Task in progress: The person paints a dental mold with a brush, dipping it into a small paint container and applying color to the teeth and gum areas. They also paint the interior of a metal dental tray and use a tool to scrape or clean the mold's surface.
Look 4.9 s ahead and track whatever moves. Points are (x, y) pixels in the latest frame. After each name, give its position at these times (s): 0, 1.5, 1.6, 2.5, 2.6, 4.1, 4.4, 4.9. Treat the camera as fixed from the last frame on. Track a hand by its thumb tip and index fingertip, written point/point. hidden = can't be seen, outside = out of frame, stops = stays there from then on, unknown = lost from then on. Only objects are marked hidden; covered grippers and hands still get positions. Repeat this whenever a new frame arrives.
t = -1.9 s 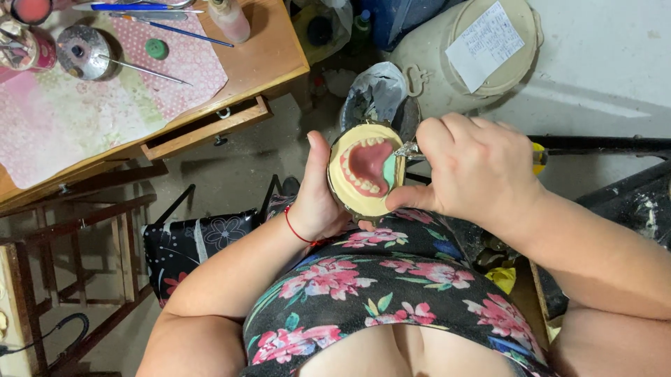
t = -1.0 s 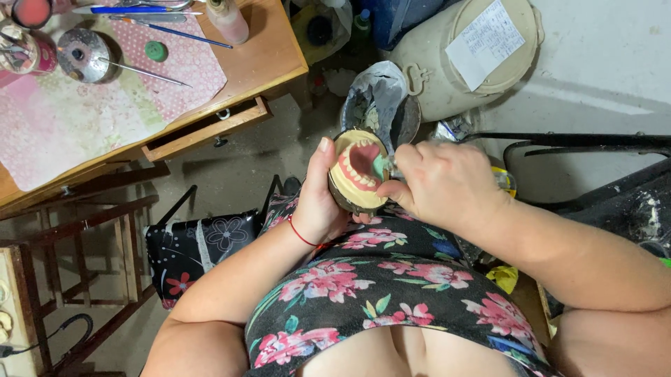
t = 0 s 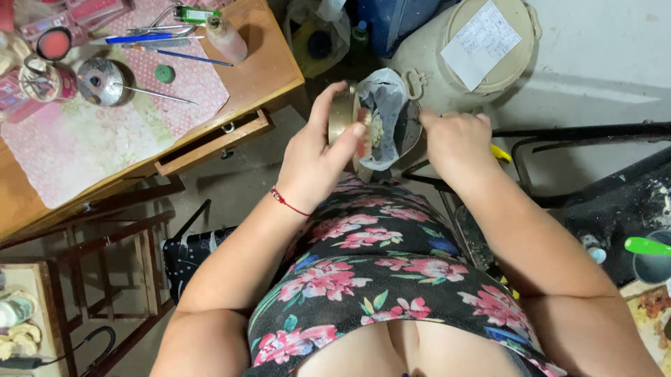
denture mold in a metal flask: (349, 118) (374, 183) (373, 183) (368, 177) (370, 176) (363, 168) stops
yellow utility knife: (476, 142) (430, 188) (429, 187) (419, 172) (416, 165) (412, 174) (405, 168) (420, 168)
left hand: (367, 139)/(346, 87) (355, 225)/(372, 128) (354, 225)/(372, 129) (354, 208)/(373, 123) (349, 204)/(375, 125) (347, 199)/(358, 119) (360, 203)/(354, 123) (338, 176)/(358, 120)
right hand: (422, 137)/(434, 132) (424, 190)/(422, 178) (419, 190)/(421, 179) (404, 170)/(414, 163) (417, 164)/(413, 165) (406, 176)/(419, 169) (398, 169)/(412, 166) (391, 169)/(413, 151)

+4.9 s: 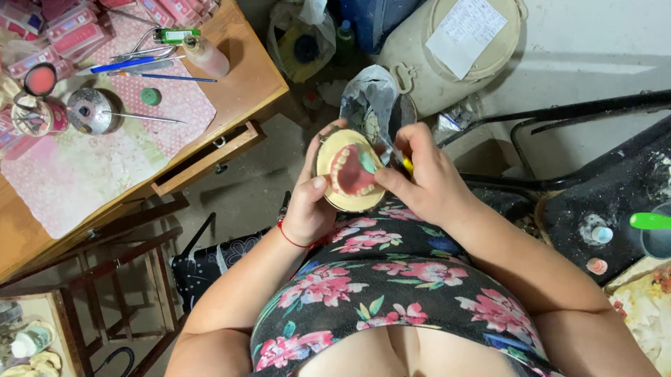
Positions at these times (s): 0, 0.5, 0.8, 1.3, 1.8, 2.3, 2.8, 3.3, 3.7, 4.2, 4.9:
denture mold in a metal flask: (350, 171) (344, 174) (349, 178) (348, 180) (350, 181) (354, 181) (365, 187) (369, 188) (370, 186) (337, 184) (203, 237)
yellow utility knife: (407, 163) (407, 165) (416, 171) (424, 177) (436, 188) (412, 136) (411, 159) (407, 169) (408, 163) (422, 131) (324, 127)
left hand: (324, 180)/(340, 122) (304, 158)/(350, 138) (305, 152)/(359, 145) (308, 146)/(357, 160) (311, 148)/(360, 160) (321, 160)/(347, 137) (352, 177)/(362, 138) (366, 187)/(367, 144) (370, 187)/(370, 146) (300, 168)/(328, 139) (156, 237)/(218, 202)
right hand: (378, 168)/(399, 147) (400, 170)/(394, 166) (375, 245)/(407, 169) (369, 218)/(406, 176) (373, 213)/(404, 186) (388, 158)/(404, 149) (393, 172)/(402, 147) (387, 182)/(398, 156) (399, 169)/(403, 154) (409, 136)/(425, 140) (308, 151)/(314, 130)

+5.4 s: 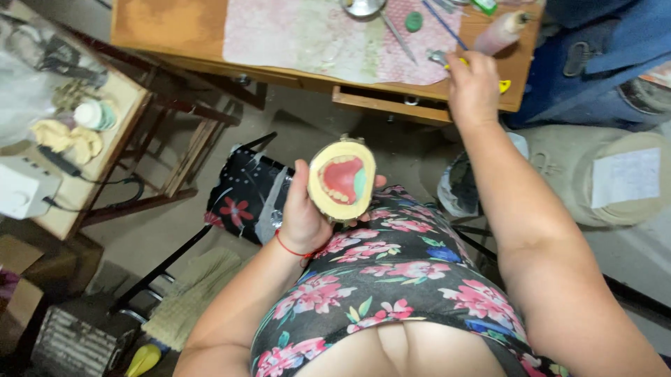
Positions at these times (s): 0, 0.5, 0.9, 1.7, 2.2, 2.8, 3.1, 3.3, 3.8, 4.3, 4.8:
denture mold in a metal flask: (342, 180) (437, 218) (529, 350) outside outside stops
yellow utility knife: (472, 72) (464, 74) (464, 74) (464, 74) (464, 74) (464, 74) (464, 74) (464, 74) (461, 73) (458, 71) (428, 97)
small round pink paint container: outside outside outside outside outside (498, 305) (408, 227) (367, 211) (330, 205) (363, 166) (391, 150)
thin blue paintbrush: (442, 23) (442, 23) (442, 23) (442, 23) (442, 23) (442, 23) (442, 23) (442, 23) outside (453, 88) (433, 104)
wooden desk drawer: (392, 107) (392, 107) (392, 107) (392, 107) (392, 107) (392, 107) (392, 107) (392, 107) (392, 107) (392, 107) (378, 103)
left hand: (301, 162)/(365, 157) (441, 166)/(469, 217) (622, 341)/(558, 335) outside outside (494, 318)/(506, 297) (407, 240)/(415, 220) (368, 226)/(372, 203) (333, 216)/(334, 196) (363, 176)/(370, 157) (389, 159)/(397, 144)
right hand: (453, 72)/(448, 54) (509, 223)/(538, 187) (520, 376)/outside outside outside (552, 331)/(550, 341) (451, 179)/(450, 168) (430, 89)/(422, 91) (440, 23)/(431, 11) (451, 84)/(449, 80) (424, 102)/(426, 102)

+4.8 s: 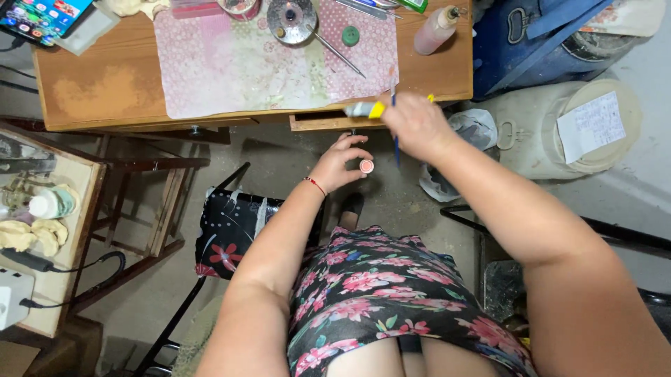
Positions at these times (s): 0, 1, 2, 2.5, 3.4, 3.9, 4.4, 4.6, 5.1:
small round pink paint container: (366, 165) (369, 161) outside outside outside outside outside outside outside
thin blue paintbrush: (395, 118) (513, 256) outside outside outside outside outside outside outside
wooden desk drawer: (341, 123) (373, 106) (373, 106) (373, 106) (373, 106) (373, 106) (373, 106) (373, 106) hidden
left hand: (366, 174)/(370, 158) (366, 168)/(370, 152) outside outside outside outside outside outside outside
right hand: (385, 116)/(388, 116) (505, 243)/(514, 227) outside outside outside outside outside outside outside

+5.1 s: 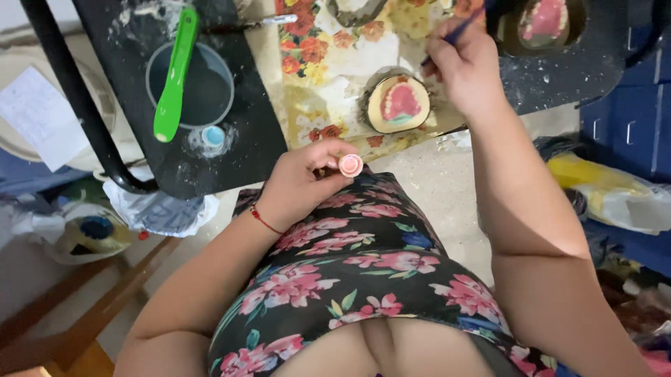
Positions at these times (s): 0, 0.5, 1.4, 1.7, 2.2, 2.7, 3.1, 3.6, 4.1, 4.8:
small round pink paint container: (351, 165) (371, 164) (390, 152) (385, 151) (367, 151) (377, 153) (381, 158) (384, 158) (384, 160) (384, 164)
thin blue paintbrush: (449, 38) (491, 119) (453, 187) (479, 154) (471, 55) (482, 131) (459, 159) (488, 137) (455, 169) (463, 125)
left hand: (352, 179)/(356, 158) (372, 179)/(378, 150) (387, 163)/(396, 135) (385, 162)/(393, 137) (369, 166)/(371, 147) (378, 168)/(383, 140) (380, 172)/(387, 144) (383, 173)/(392, 144) (382, 173)/(391, 145) (384, 178)/(392, 150)
right hand: (432, 43)/(433, 54) (454, 109)/(443, 112) (426, 175)/(413, 168) (449, 143)/(440, 141) (448, 57)/(444, 68) (447, 118)/(438, 121) (437, 136)/(428, 134) (463, 123)/(450, 120) (435, 148)/(425, 145) (447, 112)/(438, 106)

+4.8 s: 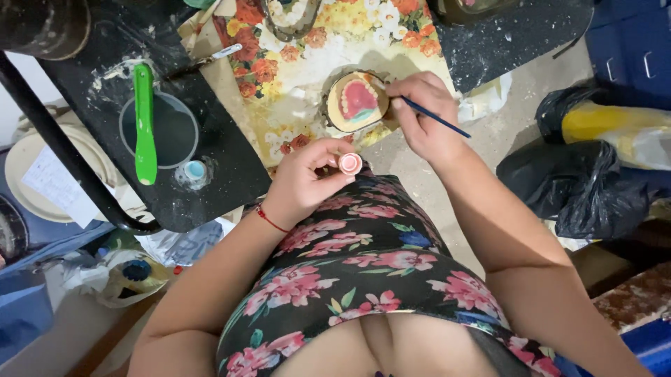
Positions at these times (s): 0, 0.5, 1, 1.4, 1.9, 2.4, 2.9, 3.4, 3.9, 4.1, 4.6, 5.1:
small round pink paint container: (350, 163) (333, 168) (324, 167) (329, 165) (345, 162) (351, 165) (345, 171) stops
thin blue paintbrush: (419, 108) (361, 28) (371, 38) (418, 126) (420, 185) (418, 185) (426, 138) (415, 127) (441, 114) (417, 153) (420, 152) (422, 140)
left hand: (353, 177)/(354, 148) (336, 183)/(336, 159) (328, 182)/(326, 158) (336, 178)/(332, 148) (351, 179)/(348, 147) (356, 177)/(355, 151) (351, 185)/(351, 158) stops
right hand: (399, 100)/(391, 95) (346, 49)/(346, 57) (355, 49)/(356, 66) (385, 129)/(380, 134) (392, 180)/(378, 176) (380, 174)/(371, 173) (392, 128)/(388, 125) (390, 119)/(385, 120) (409, 106)/(398, 108) (387, 134)/(383, 131) (389, 140)/(385, 139) (398, 126)/(391, 120)

